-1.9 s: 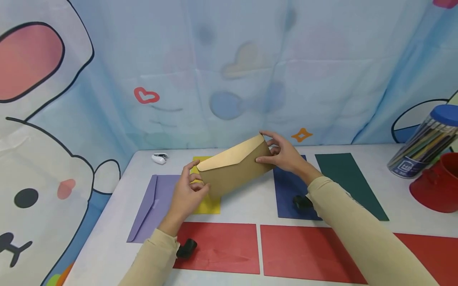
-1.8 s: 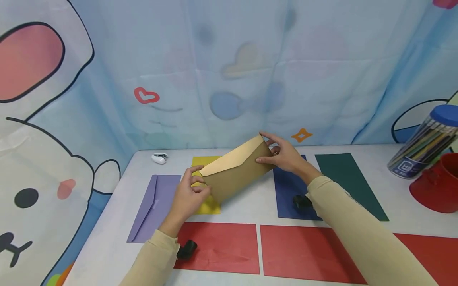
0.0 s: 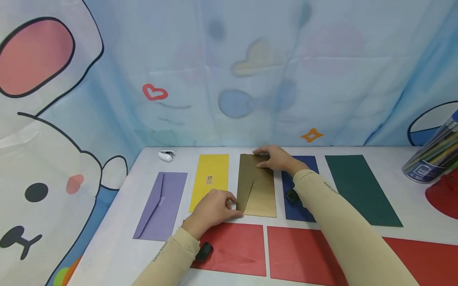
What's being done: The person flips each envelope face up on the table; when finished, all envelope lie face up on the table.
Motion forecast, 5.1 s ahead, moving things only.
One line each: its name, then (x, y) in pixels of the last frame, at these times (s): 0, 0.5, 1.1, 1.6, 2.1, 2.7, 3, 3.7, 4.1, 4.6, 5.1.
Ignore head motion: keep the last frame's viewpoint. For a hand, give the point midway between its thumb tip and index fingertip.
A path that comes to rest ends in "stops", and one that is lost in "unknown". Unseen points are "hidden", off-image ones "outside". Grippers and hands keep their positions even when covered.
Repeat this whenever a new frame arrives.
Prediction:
dark blue envelope: (297, 188) (297, 188) (297, 188) (297, 188) (297, 188) (305, 187) (300, 174) (295, 171) (300, 176) (303, 180) (306, 185)
left hand: (252, 208) (255, 205) (281, 197) (310, 206) (317, 213) (317, 209) (305, 190) (283, 175) (289, 187) (296, 198) (302, 207)
right hand: (267, 159) (274, 159) (310, 159) (320, 166) (320, 168) (320, 169) (318, 167) (315, 145) (312, 146) (306, 152) (300, 161)

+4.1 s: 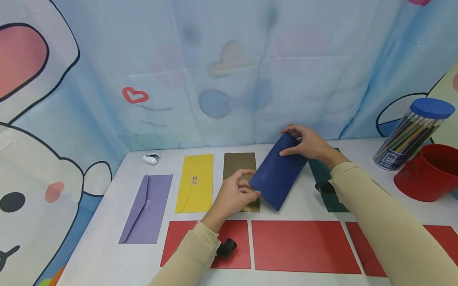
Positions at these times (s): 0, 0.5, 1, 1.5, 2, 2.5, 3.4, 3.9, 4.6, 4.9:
dark blue envelope: (280, 170) (283, 174) (287, 179) (288, 181) (287, 181) stops
dark green envelope: (329, 179) (329, 179) (329, 179) (329, 179) (329, 179) (329, 179) (329, 179) (329, 179) (328, 176) (323, 165)
left hand: (270, 182) (277, 192) (283, 200) (287, 202) (287, 204) (290, 202) (355, 199) (357, 204) (350, 211) (347, 183)
right hand: (291, 142) (286, 148) (282, 157) (282, 159) (280, 161) (280, 159) (340, 160) (342, 160) (344, 161) (345, 157)

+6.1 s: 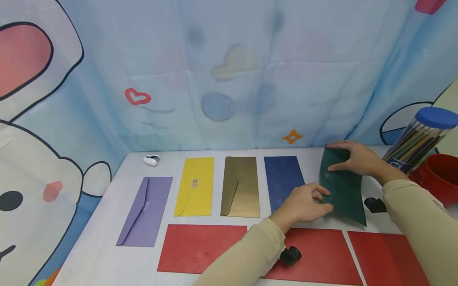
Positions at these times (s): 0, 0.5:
left hand: (340, 199) (346, 209)
right hand: (336, 157) (327, 160)

